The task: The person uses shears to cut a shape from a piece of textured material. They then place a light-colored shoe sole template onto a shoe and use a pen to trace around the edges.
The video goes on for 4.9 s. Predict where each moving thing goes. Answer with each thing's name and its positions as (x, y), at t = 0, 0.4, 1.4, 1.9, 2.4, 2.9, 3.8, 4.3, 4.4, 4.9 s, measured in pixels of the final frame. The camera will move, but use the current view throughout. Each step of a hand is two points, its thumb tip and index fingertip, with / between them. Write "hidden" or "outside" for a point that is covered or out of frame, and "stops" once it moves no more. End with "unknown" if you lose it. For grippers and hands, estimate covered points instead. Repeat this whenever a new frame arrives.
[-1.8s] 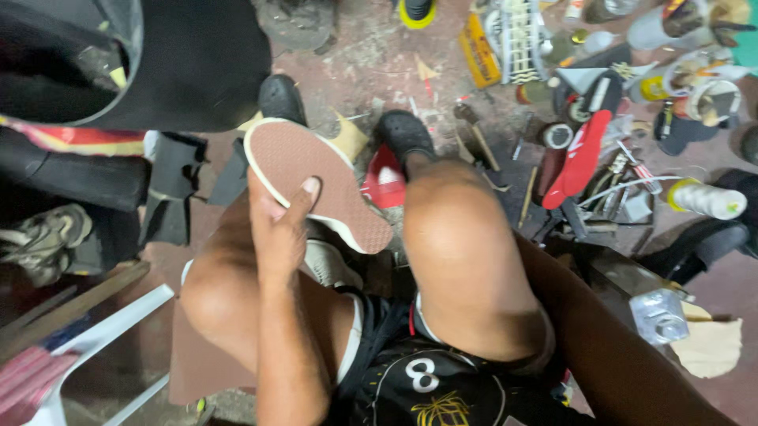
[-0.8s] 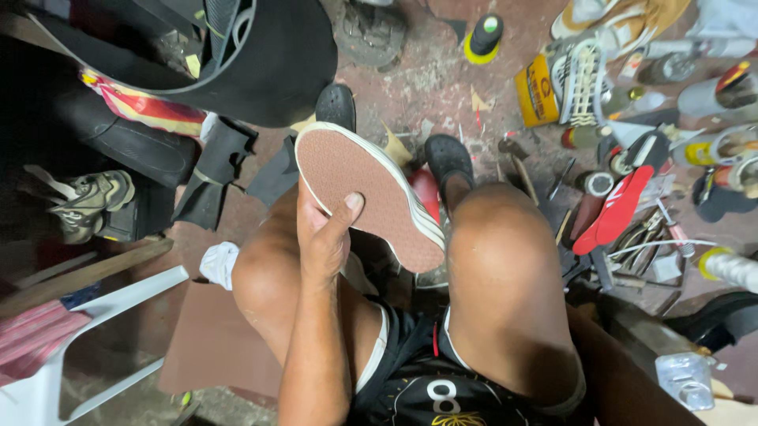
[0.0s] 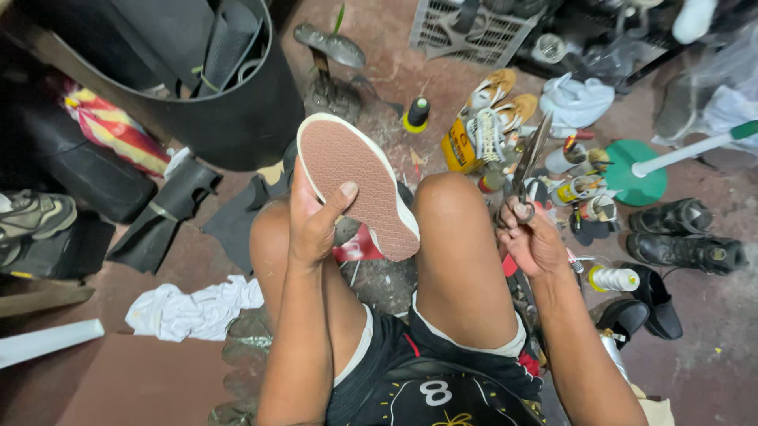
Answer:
brown textured rubber sole piece: (355, 186) (375, 203) (375, 197) (369, 196) (359, 179) (350, 179) stops
white sneaker: (359, 182) (383, 198) (406, 177) (423, 230) (392, 255) stops
large metal shears: (525, 175) (405, 144) (428, 152) (433, 147) (401, 161) (391, 195) (391, 195) (391, 193) stops
left hand: (352, 187)/(331, 135) (371, 202)/(353, 145) (369, 177)/(348, 170) (353, 170)/(352, 163) (371, 173)/(357, 159) (361, 172)/(343, 155) (362, 170)/(339, 153) (367, 173)/(347, 154) stops
right hand: (520, 210)/(513, 210) (405, 196)/(390, 175) (403, 201)/(407, 195) (411, 203)/(401, 195) (404, 211)/(404, 218) (407, 247)/(416, 247) (400, 249)/(419, 247) (405, 250)/(419, 250) (405, 250)/(422, 249) (408, 250)/(415, 251)

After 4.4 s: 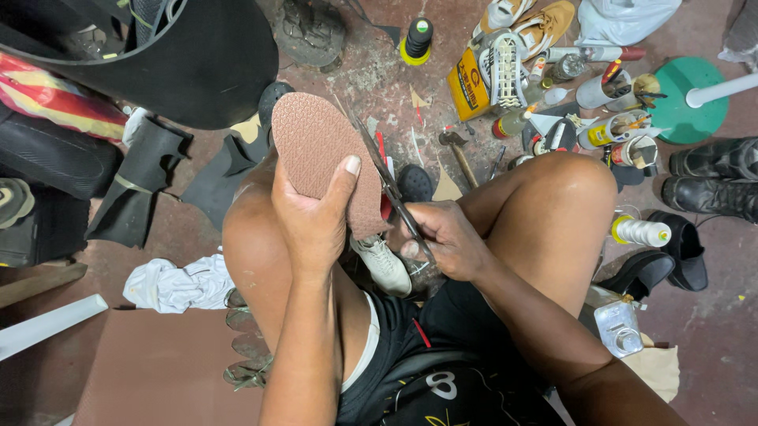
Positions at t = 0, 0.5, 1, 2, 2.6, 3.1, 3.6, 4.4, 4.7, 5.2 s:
brown textured rubber sole piece: (329, 163) (327, 162) (334, 165) (338, 168) (341, 168) (338, 168) (342, 172) (341, 175) (341, 175) (343, 180)
left hand: (353, 162)/(326, 136) (352, 161)/(326, 136) (359, 163)/(332, 138) (364, 169)/(340, 140) (367, 171)/(343, 142) (356, 156)/(336, 132) (361, 163)/(343, 139) (363, 167)/(346, 142) (363, 169)/(344, 143) (369, 175)/(352, 148)
right hand: (402, 250)/(422, 240) (405, 253)/(414, 243) (402, 244)/(408, 241) (405, 243)/(410, 241) (409, 239)/(422, 237) (402, 246)/(411, 240) (406, 251)/(420, 241) (404, 245)/(406, 240) (403, 248)/(418, 238) (404, 246)/(426, 237)

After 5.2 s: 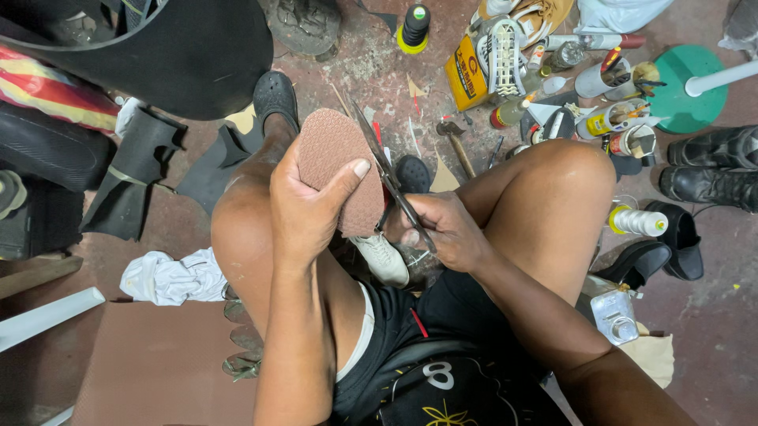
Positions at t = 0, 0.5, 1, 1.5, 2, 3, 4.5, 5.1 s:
brown textured rubber sole piece: (340, 170) (345, 174) (342, 169) (341, 173) (338, 172) (342, 178) (251, 145) (250, 152)
large metal shears: (385, 169) (388, 168) (386, 167) (381, 171) (380, 175) (382, 174) (385, 119) (374, 130)
left hand: (366, 165)/(349, 137) (370, 170)/(355, 143) (362, 166)/(351, 141) (355, 157)/(350, 148) (352, 157)/(348, 147) (361, 167)/(358, 157) (244, 126)/(234, 118) (235, 131)/(236, 126)
right hand: (402, 238)/(423, 229) (400, 237)/(419, 228) (400, 238)/(417, 230) (400, 242)/(415, 233) (398, 245)/(418, 230) (408, 241)/(416, 231) (387, 137)/(400, 124) (364, 233)/(379, 226)

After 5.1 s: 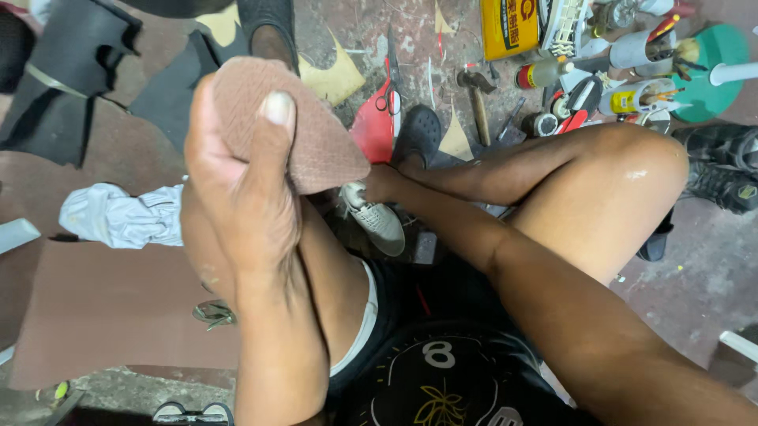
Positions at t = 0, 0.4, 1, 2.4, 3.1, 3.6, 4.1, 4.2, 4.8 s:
brown textured rubber sole piece: (288, 128) (281, 165) (363, 186) (401, 195) (375, 177) (344, 168) (318, 129) (318, 130) (319, 138)
white sneaker: (374, 219) (366, 135) (461, 200) (345, 227) (374, 218) (344, 192) (317, 152) (317, 153) (320, 163)
left hand: (276, 99)/(268, 85) (235, 135)/(246, 91) (318, 151)/(365, 84) (314, 147)/(271, 53) (315, 142)/(302, 62) (261, 128)/(230, 61) (227, 89)/(191, 33) (226, 87)/(191, 31) (221, 104)/(184, 44)
right hand: (356, 199)/(372, 194) (386, 109)/(391, 90) (481, 208)/(556, 189) (454, 195)/(461, 177) (406, 167)/(437, 156) (409, 207)/(417, 196) (369, 230)/(400, 173) (368, 228)/(399, 171) (402, 216)/(399, 149)

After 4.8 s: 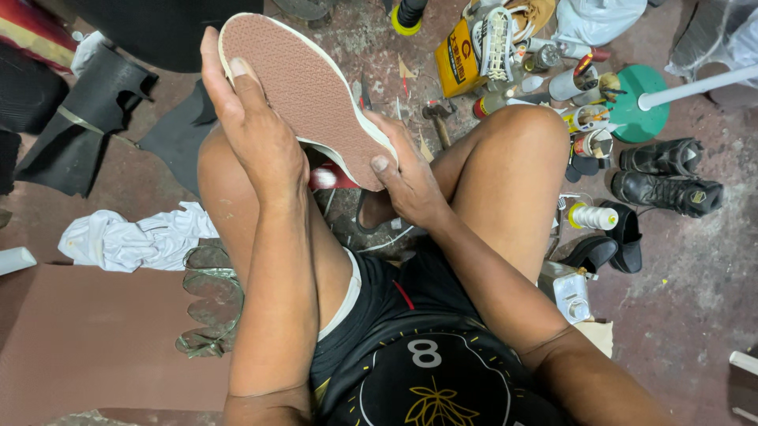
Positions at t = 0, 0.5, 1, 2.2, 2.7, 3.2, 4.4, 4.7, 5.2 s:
brown textured rubber sole piece: (308, 99) (310, 102) (322, 109) (340, 132) (335, 130) (333, 125) (337, 105) stops
white sneaker: (309, 99) (310, 104) (324, 105) (346, 113) (339, 118) (333, 120) (337, 104) stops
left hand: (237, 69)/(212, 32) (241, 70)/(214, 38) (253, 75)/(204, 21) (313, 88)/(260, 64) (313, 78)/(230, 27) (251, 72)/(229, 7) (271, 57)/(260, 14) (297, 65)/(291, 33) (286, 65)/(296, 43)
right hand: (375, 159)/(370, 116) (384, 157)/(372, 119) (393, 172)/(389, 121) (408, 182)/(403, 130) (404, 184)/(397, 133) (409, 180)/(390, 131) (407, 162)/(394, 121) (407, 162)/(394, 119) (402, 171)/(393, 120)

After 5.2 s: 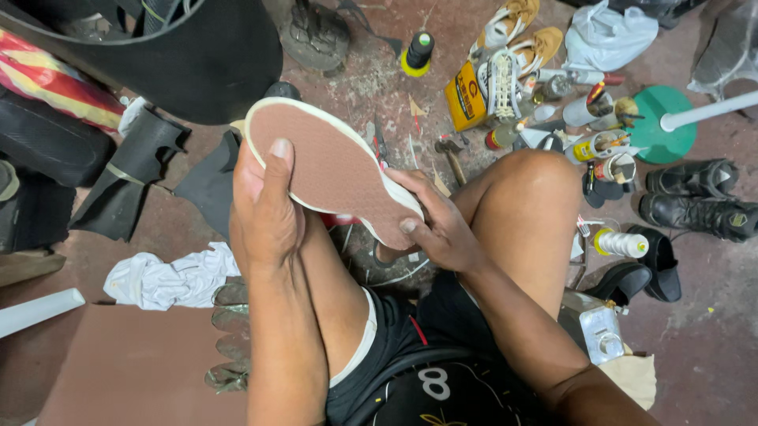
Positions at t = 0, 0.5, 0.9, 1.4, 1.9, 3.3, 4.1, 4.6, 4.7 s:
brown textured rubber sole piece: (333, 172) (344, 184) (389, 206) (399, 211) (392, 214) (354, 190) (345, 181) (368, 192) (370, 191)
white sneaker: (334, 168) (345, 179) (388, 197) (397, 204) (393, 209) (353, 190) (343, 181) (365, 191) (367, 190)
left hand: (280, 146)/(291, 121) (305, 155)/(302, 121) (378, 190)/(369, 157) (390, 186)/(386, 157) (371, 171)/(381, 153) (312, 140)/(327, 130) (292, 138)/(308, 124) (334, 154)/(337, 137) (336, 156)/(339, 139)
right hand: (401, 225)/(391, 174) (404, 221)/(394, 162) (404, 183)/(400, 153) (403, 184)/(411, 161) (447, 156)/(404, 151) (396, 188)/(389, 172) (392, 201)/(386, 176) (408, 179)/(404, 163) (401, 181)/(407, 156)

